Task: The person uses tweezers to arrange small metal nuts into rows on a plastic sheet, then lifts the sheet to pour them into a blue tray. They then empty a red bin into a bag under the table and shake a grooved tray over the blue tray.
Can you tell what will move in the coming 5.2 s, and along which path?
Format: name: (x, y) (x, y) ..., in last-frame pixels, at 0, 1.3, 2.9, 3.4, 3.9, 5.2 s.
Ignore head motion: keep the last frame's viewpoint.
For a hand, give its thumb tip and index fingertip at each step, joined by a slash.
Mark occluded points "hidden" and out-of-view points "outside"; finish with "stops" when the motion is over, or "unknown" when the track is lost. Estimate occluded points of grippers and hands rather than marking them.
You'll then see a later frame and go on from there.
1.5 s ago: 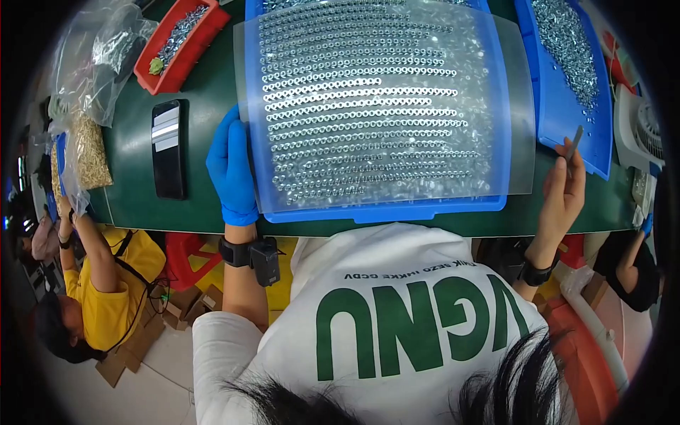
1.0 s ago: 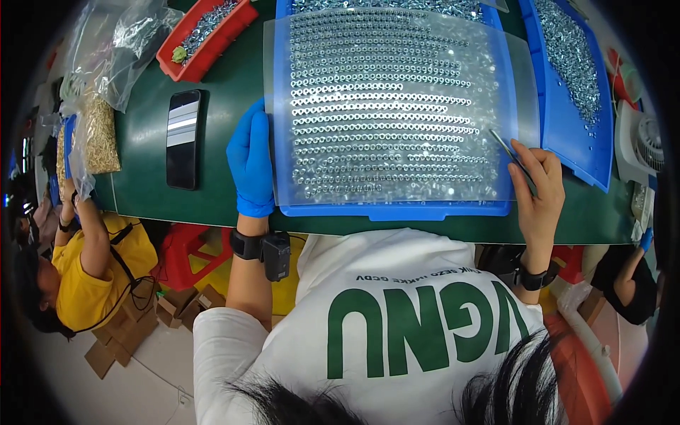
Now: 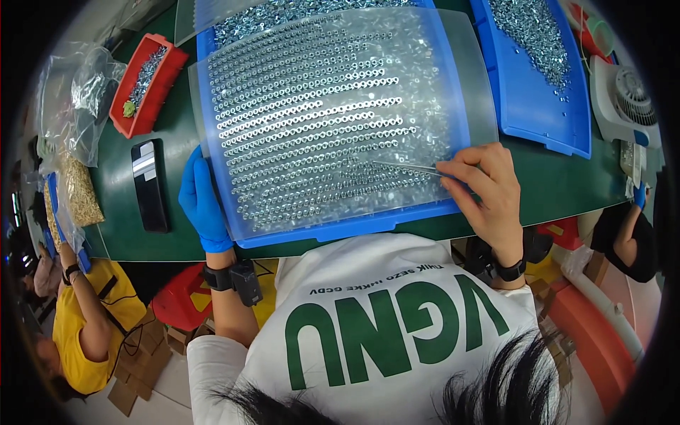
metal tweezers: (423, 169) (402, 155) hidden (338, 172) (339, 157) (292, 185)
left hand: (198, 163)/(206, 143) (201, 160)/(209, 141) (210, 156)/(216, 136) (212, 153)/(218, 135) (213, 151)/(219, 133) (244, 196)/(197, 147)
right hand: (454, 180)/(450, 165) (433, 164)/(427, 149) unknown

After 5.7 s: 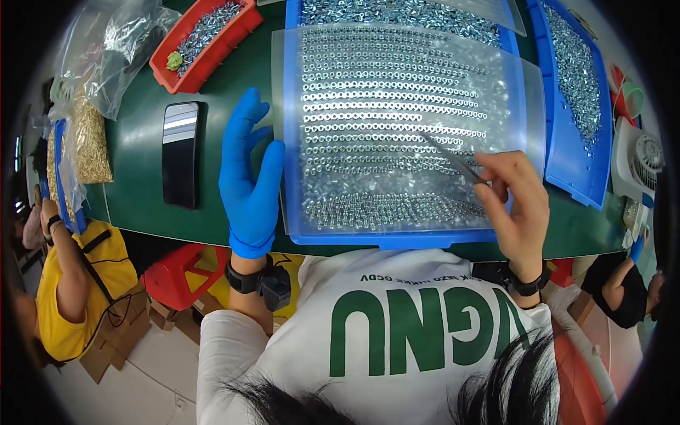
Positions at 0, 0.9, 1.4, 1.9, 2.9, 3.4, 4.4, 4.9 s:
metal tweezers: (459, 163) (424, 198) (451, 218) (535, 148) (467, 172) (461, 176) (460, 163) (433, 167)
left hand: (280, 147)/(254, 101) (315, 181)/(316, 161) (346, 221)/(364, 191) (214, 125)/(225, 110) (247, 99)/(258, 87) (247, 99)/(258, 87) (251, 102)/(262, 86) (252, 104)/(263, 88)
right hand: (478, 190)/(476, 170) (409, 197)/(403, 188) (425, 225)/(421, 210) (538, 177)/(539, 151) (498, 190)/(495, 171) (492, 196)/(489, 176) (489, 180)/(486, 163) (471, 182)/(461, 164)

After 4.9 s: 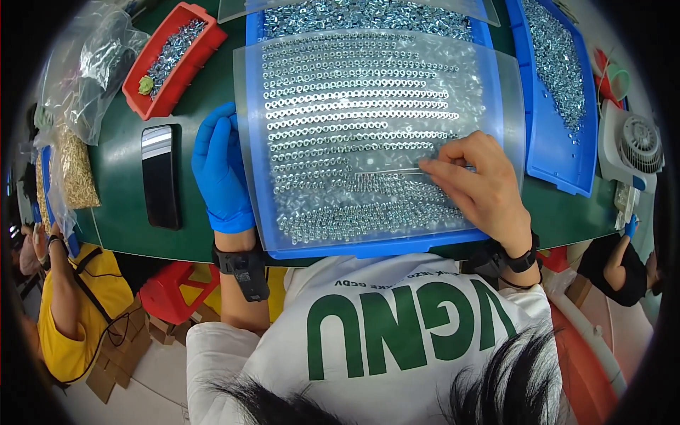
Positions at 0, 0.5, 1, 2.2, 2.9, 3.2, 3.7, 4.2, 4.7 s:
metal tweezers: (404, 170) (417, 165) (375, 159) (326, 165) (502, 102) (506, 106) (480, 163) (469, 171) (463, 172)
translucent grooved plastic sheet with rows of nuts: (376, 136) (375, 136) (378, 132) (379, 128) (381, 135) (376, 138) (372, 156) (372, 153) (375, 151)
left hand: (220, 123)/(230, 106) (222, 122)/(229, 106) (230, 119)/(238, 103) (238, 120)/(243, 105) (233, 121)/(242, 106) (232, 123)/(239, 105) (225, 153)/(232, 134) stops
right hand: (444, 181)/(432, 164) (457, 174)/(446, 158) (420, 169)/(402, 155) (378, 169)/(353, 158) (516, 133)/(515, 117) (515, 137)/(515, 123) (501, 181)/(501, 166) (492, 190)/(495, 175) (488, 192)/(490, 176)

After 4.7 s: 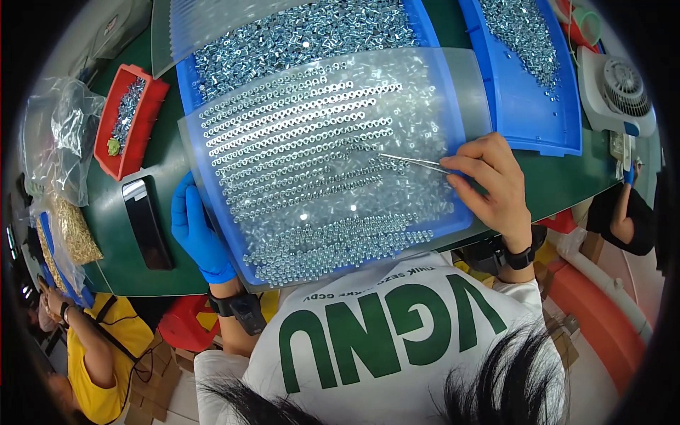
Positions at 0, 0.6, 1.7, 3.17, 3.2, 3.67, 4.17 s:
metal tweezers: (425, 164) (399, 171) (412, 190) (432, 246) (449, 231) (444, 133) (394, 165)
left hand: (190, 192)/(195, 173) (192, 189)/(196, 169) (179, 230)/(187, 215) (291, 231)/(342, 227) (289, 232)/(340, 229) (153, 204)/(169, 191) (180, 188)/(196, 178)
right hand: (458, 178)/(454, 162) (437, 183)/(429, 169) (399, 190)/(387, 180) (420, 244)/(420, 229) (427, 238)/(428, 219) (457, 157)/(446, 144) (433, 174)/(422, 162)

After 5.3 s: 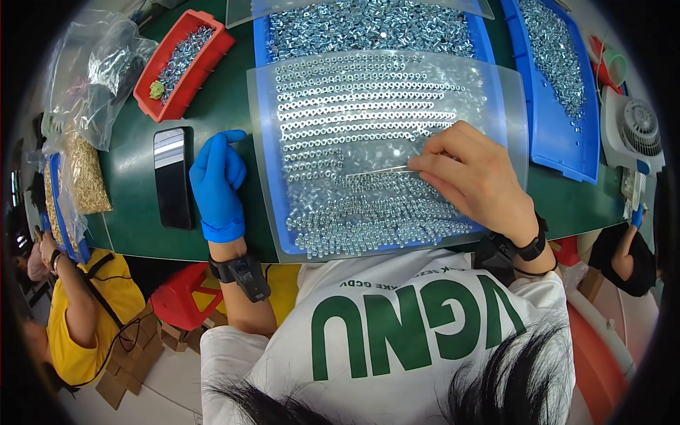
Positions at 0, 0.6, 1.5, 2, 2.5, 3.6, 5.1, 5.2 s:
metal tweezers: (393, 169) (399, 156) (336, 158) (342, 176) (474, 118) (440, 137) (446, 129) (445, 129)
right hand: (431, 175)/(424, 164) (434, 167)/(428, 157) (378, 165)/(365, 153) (388, 170)/(373, 162) (496, 132)/(494, 120) (476, 154)/(469, 138) (485, 151)/(483, 139) (484, 150)/(483, 137)

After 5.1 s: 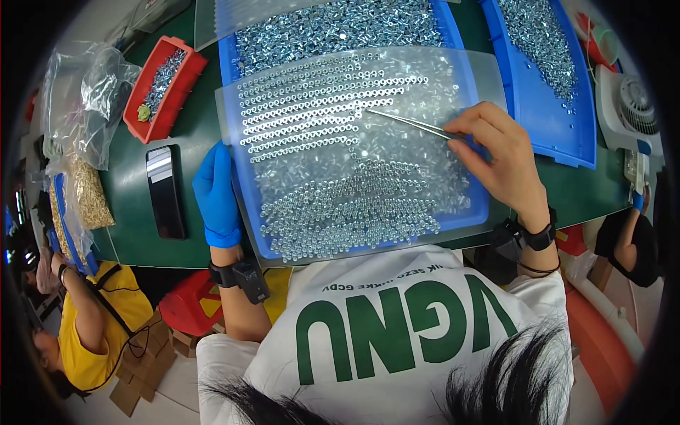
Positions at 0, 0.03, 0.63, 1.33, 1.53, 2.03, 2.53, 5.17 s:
metal tweezers: (416, 124) (416, 124) (392, 137) (424, 131) (420, 132) (434, 163) (455, 144) (459, 161)
left hand: (222, 153)/(231, 138) (222, 153)/(231, 139) (226, 157)/(236, 147) (174, 164)/(203, 139) (196, 166)/(235, 145) (287, 164)/(335, 164) (167, 172)/(187, 153) unknown
right hand: (461, 144)/(456, 130) (460, 142)/(456, 129) (438, 145)/(430, 128) (395, 161)/(387, 140) (392, 159)/(383, 142) (389, 182)/(381, 160) (422, 168)/(415, 149) (429, 180)/(427, 161)

